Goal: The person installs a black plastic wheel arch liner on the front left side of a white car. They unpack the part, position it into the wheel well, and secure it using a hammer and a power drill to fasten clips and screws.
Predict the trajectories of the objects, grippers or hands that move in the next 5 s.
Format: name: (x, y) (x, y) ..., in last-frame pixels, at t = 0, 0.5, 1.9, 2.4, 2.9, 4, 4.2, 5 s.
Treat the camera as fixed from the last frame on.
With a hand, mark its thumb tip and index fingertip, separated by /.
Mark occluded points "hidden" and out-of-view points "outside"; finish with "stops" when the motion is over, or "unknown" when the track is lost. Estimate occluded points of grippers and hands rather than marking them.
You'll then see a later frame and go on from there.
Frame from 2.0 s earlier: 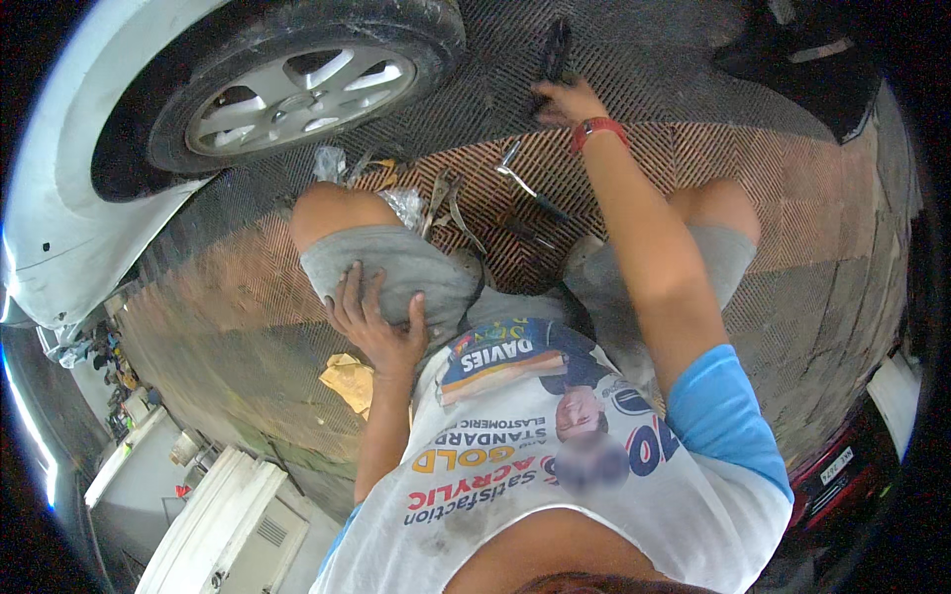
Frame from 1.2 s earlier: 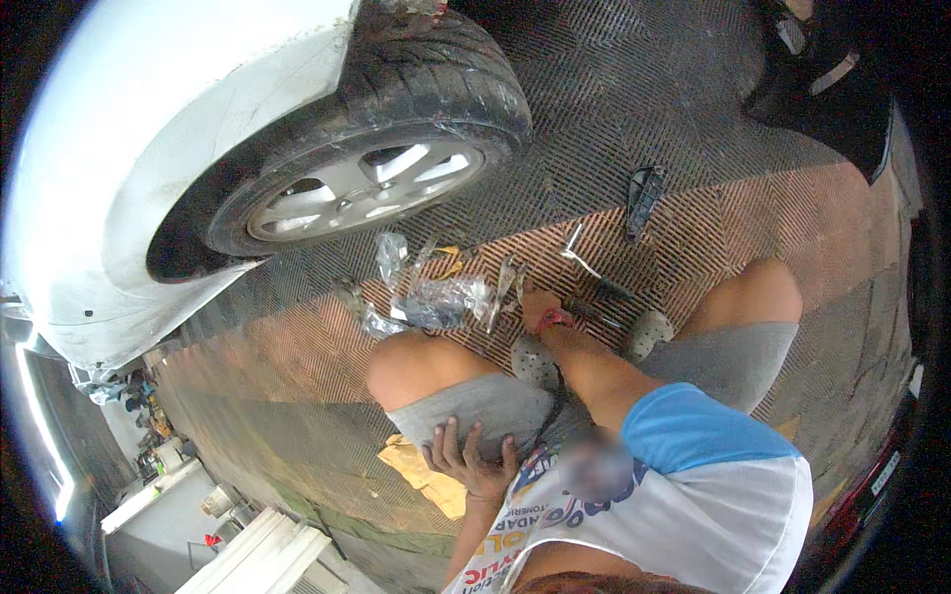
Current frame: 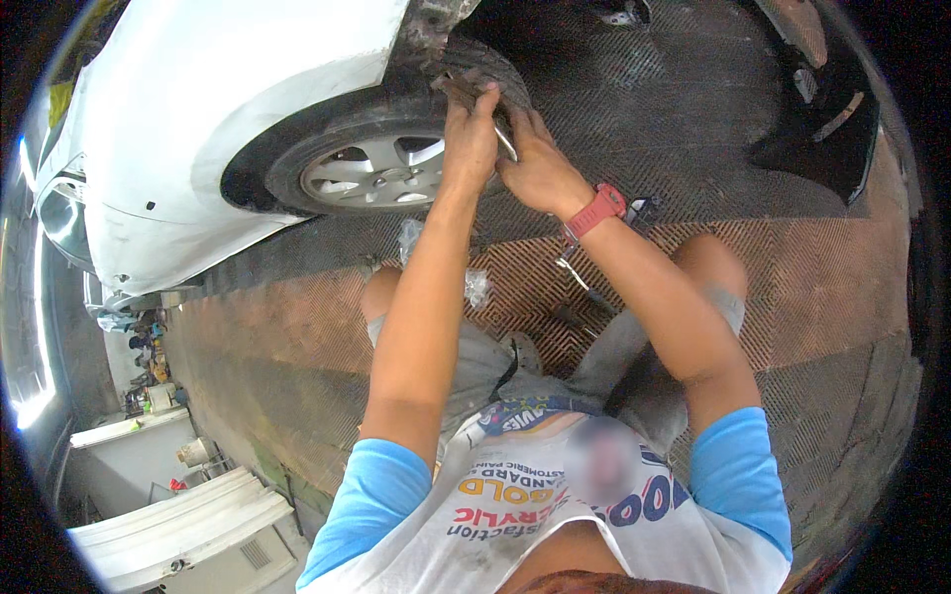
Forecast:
metal locking pliers: (478, 113) (460, 100) (443, 75) (436, 77) (441, 79) (438, 87) (450, 87) (463, 93)
left hand: (490, 90)/(473, 80) (472, 72)/(467, 71) (328, 73)/(368, 48) (326, 72)/(367, 51) (327, 73)/(368, 47) (455, 88)/(456, 90) (477, 95)/(483, 99) (491, 142)/(489, 136)
right hand: (504, 161)/(514, 103) (484, 143)/(497, 90) (474, 100)/(480, 65) (476, 98)/(476, 64) (485, 100)/(478, 71) (492, 97)/(498, 69) (503, 93)/(505, 80) (476, 137)/(508, 76)

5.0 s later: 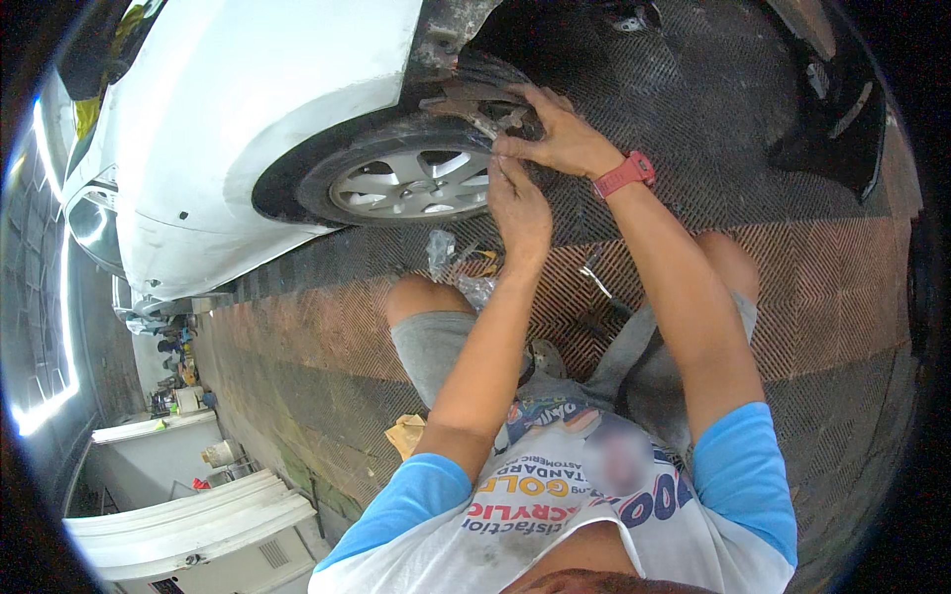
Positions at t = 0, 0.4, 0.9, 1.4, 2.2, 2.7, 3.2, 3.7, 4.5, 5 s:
metal locking pliers: (483, 107) (485, 120) (484, 119) (472, 125) (469, 110) (465, 99) (465, 96) (472, 96) (476, 81) (480, 81)
left hand: (510, 153)/(510, 147) (509, 152)/(515, 153) (503, 148)/(500, 137) (486, 144)/(492, 132) (499, 96)/(483, 103) (483, 75)/(473, 84) (478, 76)/(454, 88) (333, 87)/(370, 67) stops
right hand: (497, 149)/(526, 88) (486, 152)/(514, 95) (481, 137)/(514, 99) (469, 144)/(501, 98) (482, 143)/(485, 103) (502, 144)/(519, 98) (506, 132)/(515, 105) (506, 124)/(513, 96) (508, 97)/(508, 64) (513, 94)/(514, 59)

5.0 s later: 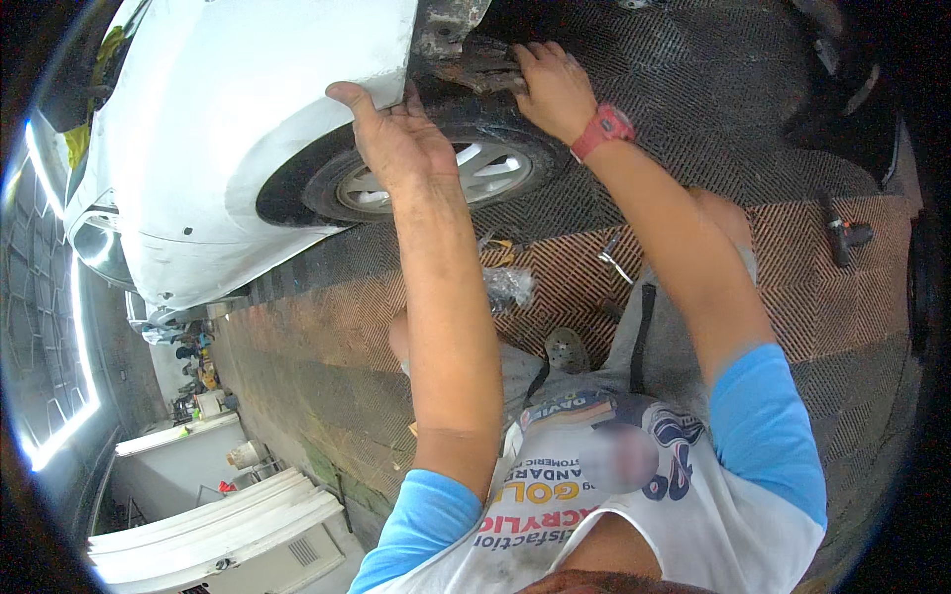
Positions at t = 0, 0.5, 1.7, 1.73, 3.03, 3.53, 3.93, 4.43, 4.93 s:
metal locking pliers: (481, 70) (484, 77) (521, 88) (519, 87) (495, 81) (481, 72) (481, 67) (622, 135) (549, 284)
left hand: (326, 93)/(367, 65) (325, 91)/(367, 65) (561, 126)/(582, 138) (561, 127)/(584, 142) (473, 164)/(483, 145) (390, 140)/(405, 119) (347, 102)/(369, 81) (439, 218)/(453, 202) (563, 269)/(570, 268)
right hand: (517, 81)/(515, 45) (523, 97)/(532, 63) (554, 64)/(551, 58) (556, 68)/(553, 61) (537, 98)/(507, 53) (519, 87)/(494, 44) (525, 77)/(502, 34) (613, 161)/(621, 145) (594, 302)/(604, 274)

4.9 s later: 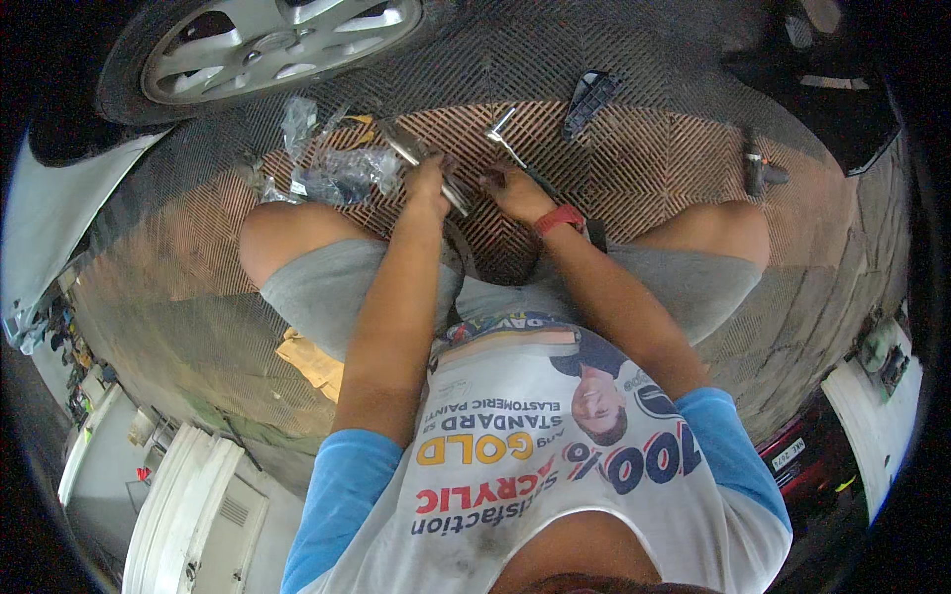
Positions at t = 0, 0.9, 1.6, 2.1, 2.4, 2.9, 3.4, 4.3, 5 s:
metal locking pliers: (422, 163) (405, 161) (700, 173) (798, 271) (821, 304) (859, 136) hidden hidden hidden
left hand: (442, 146)/(449, 146) (428, 138)/(434, 142) (696, 247)/(655, 119) (534, 516)/(464, 477) (820, 378)/(795, 331) (875, 182)/(853, 174) unknown
right hand: (480, 186)/(490, 154) (430, 171)/(432, 161) (820, 473)/(816, 455) (713, 480)/(707, 471) (868, 389)/(862, 385) unknown

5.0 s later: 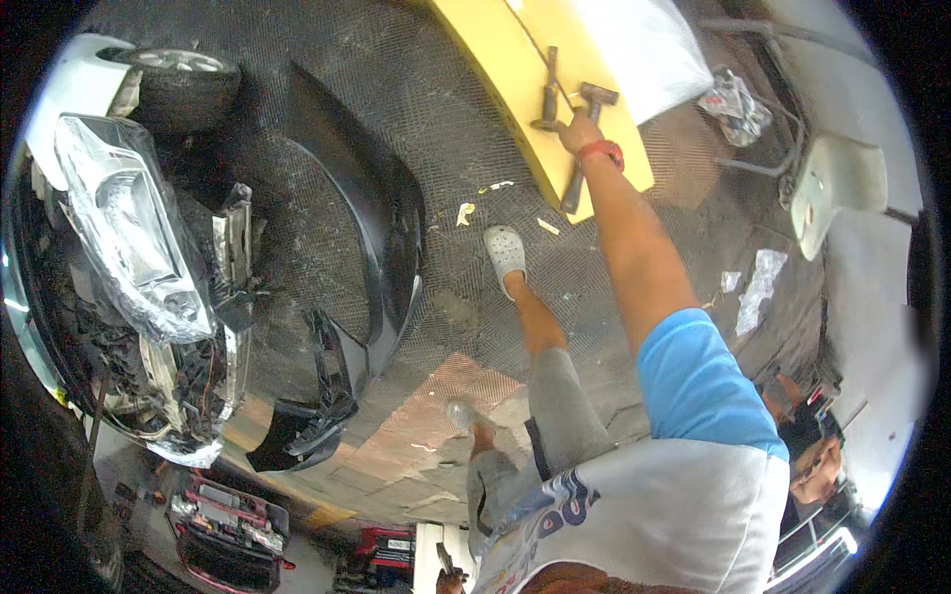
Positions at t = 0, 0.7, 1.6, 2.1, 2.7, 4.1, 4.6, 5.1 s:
metal locking pliers: (446, 561) (496, 507) (539, 499) (448, 526) (373, 537) (185, 469) (171, 386) (162, 387)
chisel with yellow hand guard: (550, 92) (536, 274) (275, 545) (331, 546) (327, 506) (206, 496) (191, 422) (191, 432)
left hand: (436, 513)/(432, 514) (506, 512)/(503, 511) (542, 502)/(547, 496) (451, 527)/(455, 523) (370, 533)/(373, 531) (186, 475)/(184, 466) (173, 394)/(173, 383) (167, 392)/(164, 384)
right hand: (554, 125)/(577, 117) (526, 241)/(531, 240) (268, 563)/(266, 553) (335, 540)/(330, 536) (335, 506)/(333, 495) (213, 496)/(214, 489) (195, 418)/(195, 413) (188, 416)/(189, 418)

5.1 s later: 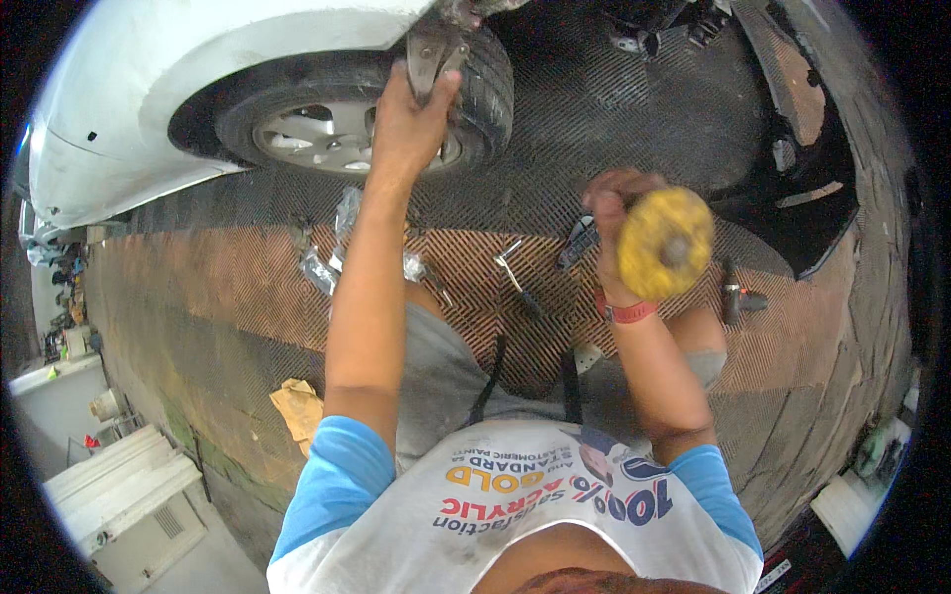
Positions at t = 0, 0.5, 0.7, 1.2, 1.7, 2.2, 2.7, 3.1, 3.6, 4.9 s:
metal locking pliers: (431, 59) (431, 55) (435, 53) (399, 61) (400, 77) (399, 69) (412, 58) (401, 70) (387, 57) (399, 55)
chisel with yellow hand guard: (654, 235) (589, 235) (512, 238) (609, 232) (618, 251) (545, 218) (505, 184) (492, 182) (515, 216) (506, 197)
left hand: (454, 78)/(433, 75) (445, 69)/(416, 66) (444, 70)/(423, 71) (430, 69)/(412, 78) (440, 60)/(413, 61) (443, 57)/(415, 59) (403, 65)/(437, 55) (438, 68)/(406, 68) (401, 70)/(394, 55) (415, 70)/(408, 46)
right hand: (575, 205)/(594, 188) (559, 253)/(570, 224) (473, 298)/(502, 225) (561, 200)/(587, 198) (699, 354)/(684, 303) (638, 292)/(599, 267) (559, 211)/(539, 188) (561, 263)/(537, 233) (583, 288)/(551, 253) (563, 251)/(535, 212)

